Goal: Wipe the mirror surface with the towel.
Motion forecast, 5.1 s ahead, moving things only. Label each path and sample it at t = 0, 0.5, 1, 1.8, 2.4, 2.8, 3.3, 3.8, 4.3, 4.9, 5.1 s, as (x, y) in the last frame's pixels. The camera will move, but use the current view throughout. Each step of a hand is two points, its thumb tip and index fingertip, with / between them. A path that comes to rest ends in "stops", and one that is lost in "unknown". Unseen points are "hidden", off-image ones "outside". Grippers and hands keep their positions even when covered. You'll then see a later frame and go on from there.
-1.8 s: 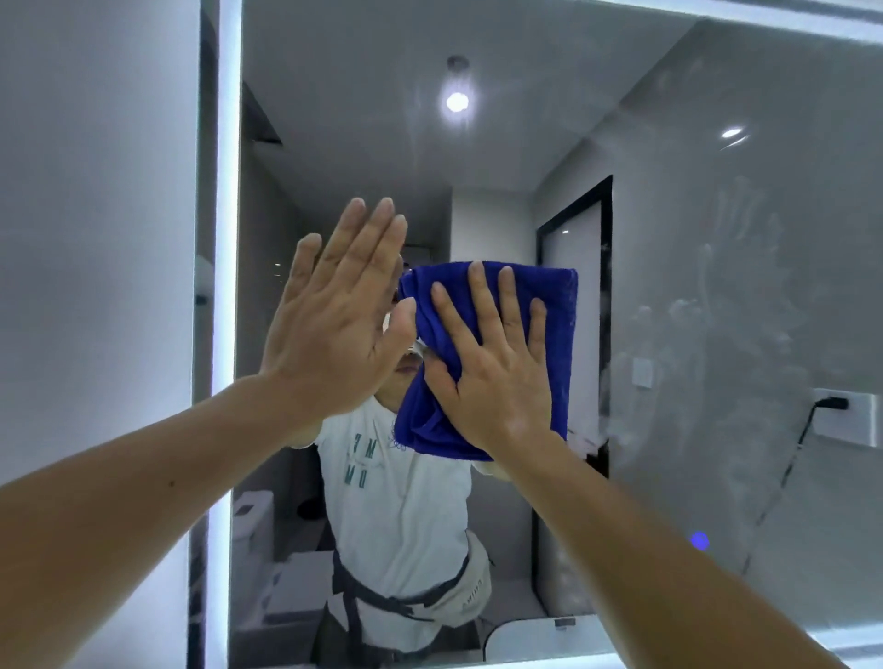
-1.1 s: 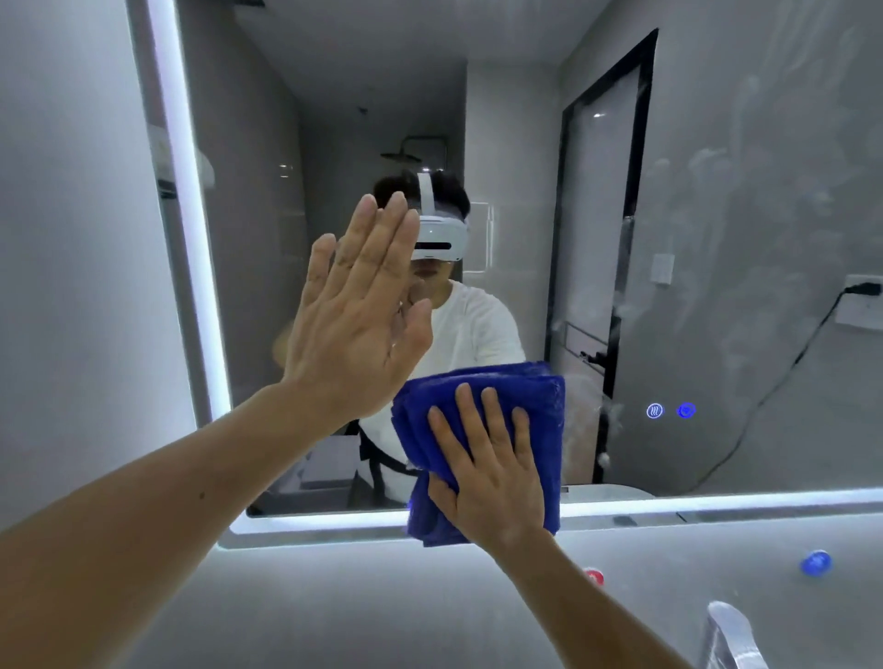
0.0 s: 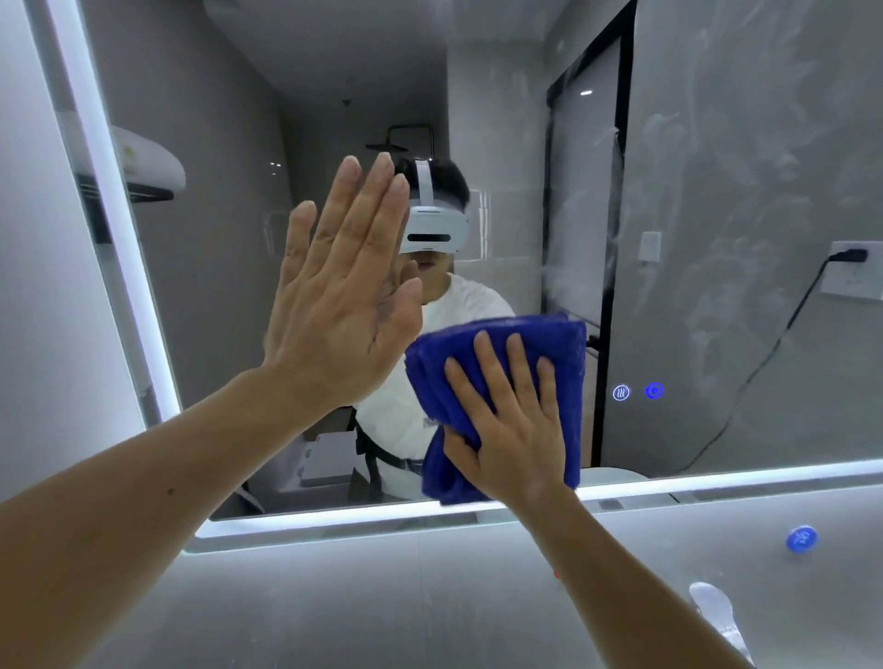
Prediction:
blue folded towel: (498, 410) (519, 390) (536, 421) (523, 264) (519, 422) (521, 439) (522, 396) (630, 89) (522, 81) outside outside
left hand: (407, 272)/(388, 181) (406, 255)/(382, 161) (427, 275)/(408, 186) (452, 217)/(423, 111) (424, 305)/(408, 219) (408, 307)/(389, 224) (405, 272)/(386, 178) (424, 146)/(408, 37) (401, 65)/outside outside outside
right hand: (450, 407)/(456, 350) (469, 387)/(463, 326) (480, 416)/(491, 360) (457, 242)/(465, 180) (448, 426)/(466, 359) (463, 433)/(489, 374) (463, 399)/(468, 338) (558, 56)/outside (436, 69)/outside outside outside

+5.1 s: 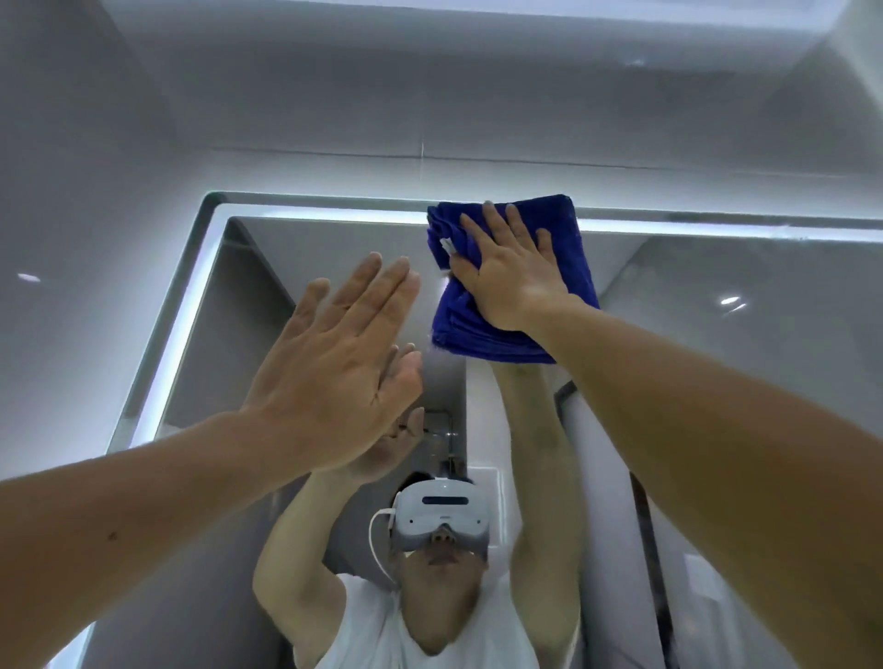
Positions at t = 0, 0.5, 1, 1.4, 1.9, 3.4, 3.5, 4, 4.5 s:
blue folded towel: (509, 279) (533, 285) (520, 378) (558, 252) (577, 317) (526, 274) (517, 295) (535, 537) outside
left hand: (409, 349)/(406, 266) (431, 302)/(419, 216) (455, 274)/(434, 187) (480, 259)/(463, 176) (480, 297)/(456, 219) (408, 353)/(400, 260) (412, 366)/(406, 275) (419, 479)/(405, 389) (473, 648)/(449, 524)
right hand: (458, 253)/(468, 212) (486, 246)/(507, 213) (450, 359)/(455, 302) (514, 211)/(533, 182) (519, 299)/(530, 249) (455, 258)/(471, 206) (448, 286)/(456, 230) (446, 532)/(455, 452) outside/(456, 663)

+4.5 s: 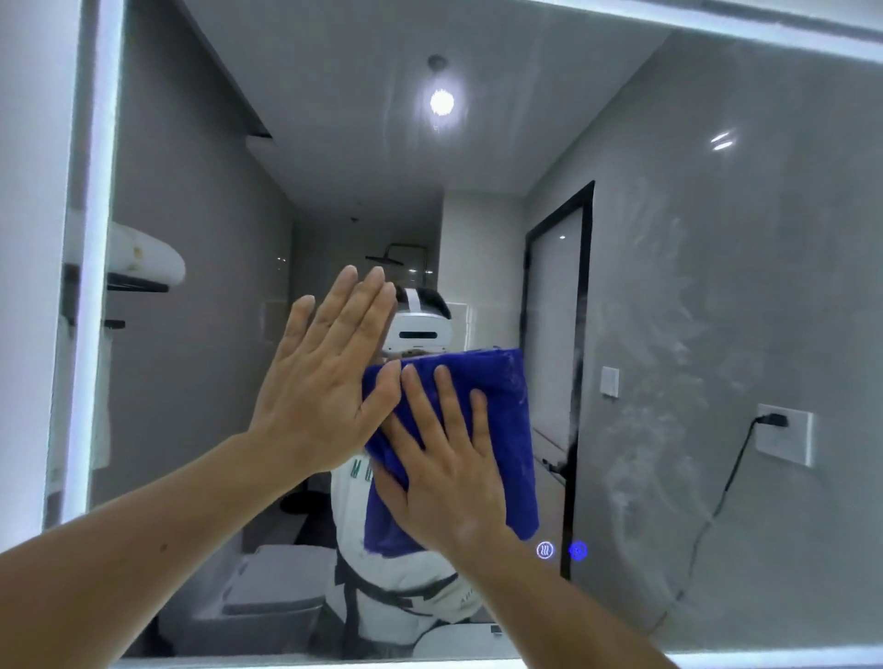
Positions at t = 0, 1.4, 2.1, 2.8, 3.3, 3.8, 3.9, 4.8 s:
blue folded towel: (451, 452) (598, 441) (433, 469) (638, 354) (639, 150) (629, 264) (639, 211) (593, 265)
left hand: (393, 360)/(383, 285) (492, 380)/(473, 308) (394, 373)/(386, 295) (489, 355)/(477, 289) (490, 243)/(481, 172) (496, 222)/(495, 150) (494, 195)/(491, 120) (520, 170)/(504, 86)
right hand: (378, 452)/(388, 382) (541, 434)/(549, 381) (354, 475)/(358, 404) (584, 339)/(597, 286) (593, 104)/(617, 56) (581, 242)/(594, 182) (594, 175)/(616, 117) (526, 268)/(522, 208)

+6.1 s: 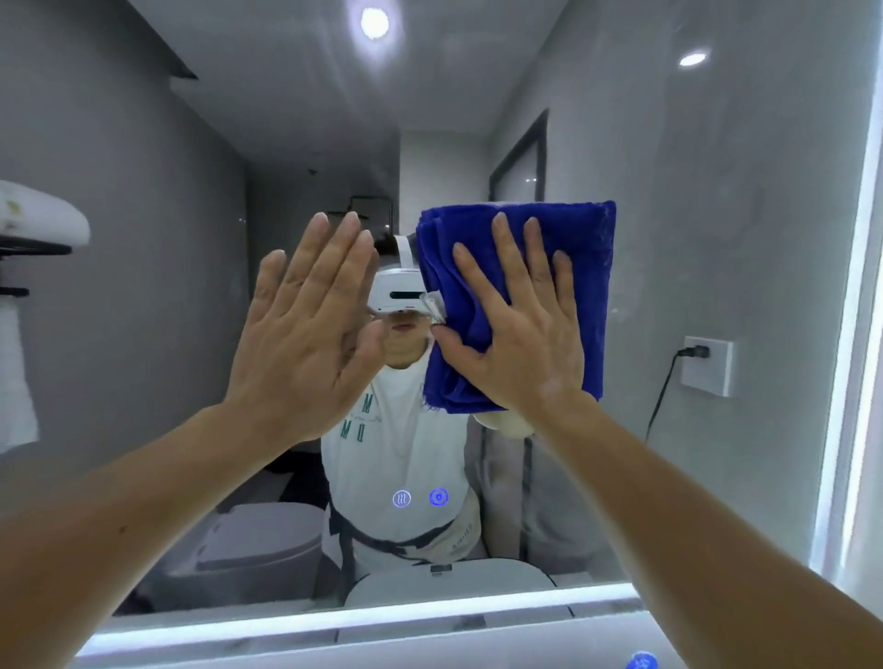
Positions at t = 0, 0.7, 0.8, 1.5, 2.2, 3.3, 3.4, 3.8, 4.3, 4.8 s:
blue folded towel: (516, 306) (533, 540) (533, 545) (531, 580) (330, 626) (447, 591) (494, 574) (579, 478) (575, 432) (536, 265)
left hand: (375, 310)/(355, 231) (407, 354)/(392, 269) (411, 349)/(396, 266) (383, 378)/(373, 300) (169, 526)/(163, 444) (288, 506)/(280, 423) (329, 499)/(319, 416) (427, 453)/(410, 370) (449, 370)/(427, 288) (416, 213)/(394, 145)
right hand: (439, 314)/(465, 241) (470, 545)/(481, 483) (472, 551)/(482, 488) (477, 577)/(480, 517) (275, 633)/(275, 563) (420, 628)/(386, 561) (464, 608)/(435, 546) (531, 480)/(527, 418) (521, 432)/(529, 368) (480, 251)/(483, 194)

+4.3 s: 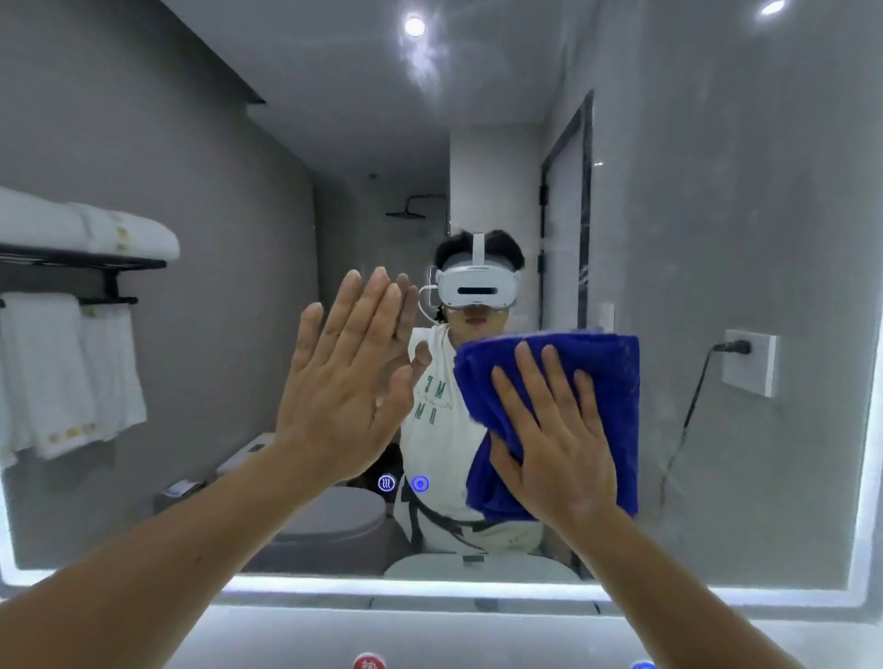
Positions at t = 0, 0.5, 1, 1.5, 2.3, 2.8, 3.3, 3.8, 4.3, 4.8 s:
blue folded towel: (550, 425) (504, 262) (488, 12) (506, 211) outside (553, 88) outside (485, 58) outside (503, 93)
left hand: (400, 363)/(385, 289) (366, 223)/(356, 162) (318, 91)/outside (325, 66)/outside outside outside outside outside outside (379, 76)/outside
right hand: (499, 423)/(504, 362) (446, 251)/(454, 196) outside (454, 198)/(468, 126) outside (493, 62)/outside outside (407, 50)/outside outside (430, 91)/(431, 13)

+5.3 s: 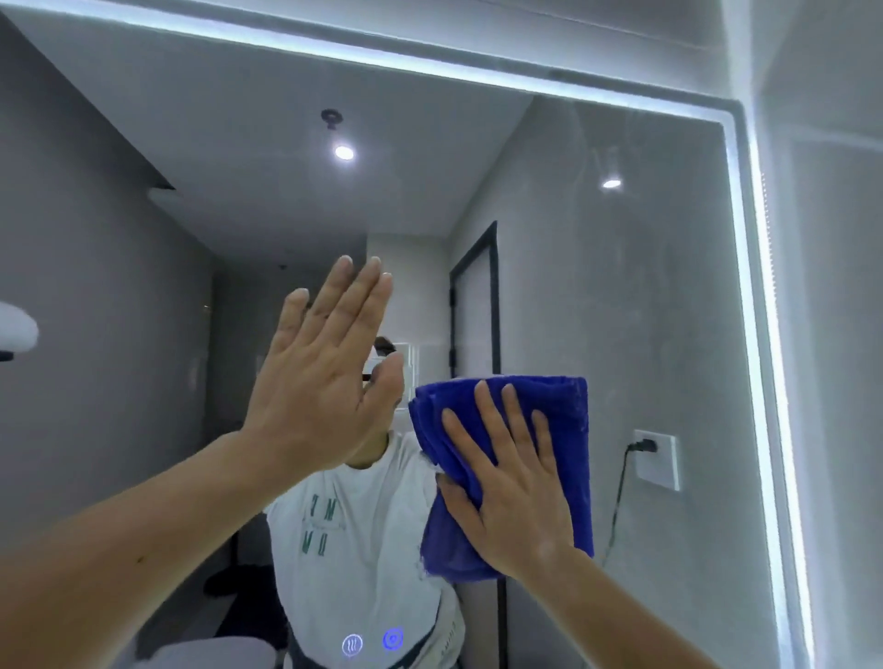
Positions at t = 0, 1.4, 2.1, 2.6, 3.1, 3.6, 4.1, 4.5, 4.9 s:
blue folded towel: (505, 475) outside (620, 445) outside (601, 645) (564, 662) (617, 631) (580, 362) (581, 513)
left hand: (392, 347)/(379, 276) (476, 540)/(449, 458) (533, 514)/(510, 436) (554, 545)/(522, 462) (546, 519)/(514, 434) (515, 528)/(485, 447) (533, 509)/(498, 425) (544, 405)/(502, 328) (549, 386)/(515, 309)
right hand: (446, 468)/(452, 405) outside/(499, 633) (572, 434)/(581, 388) outside/(555, 638) (586, 660)/(538, 654) outside/(508, 613) (584, 657)/(554, 617) (539, 358)/(534, 315) (527, 512)/(529, 445)

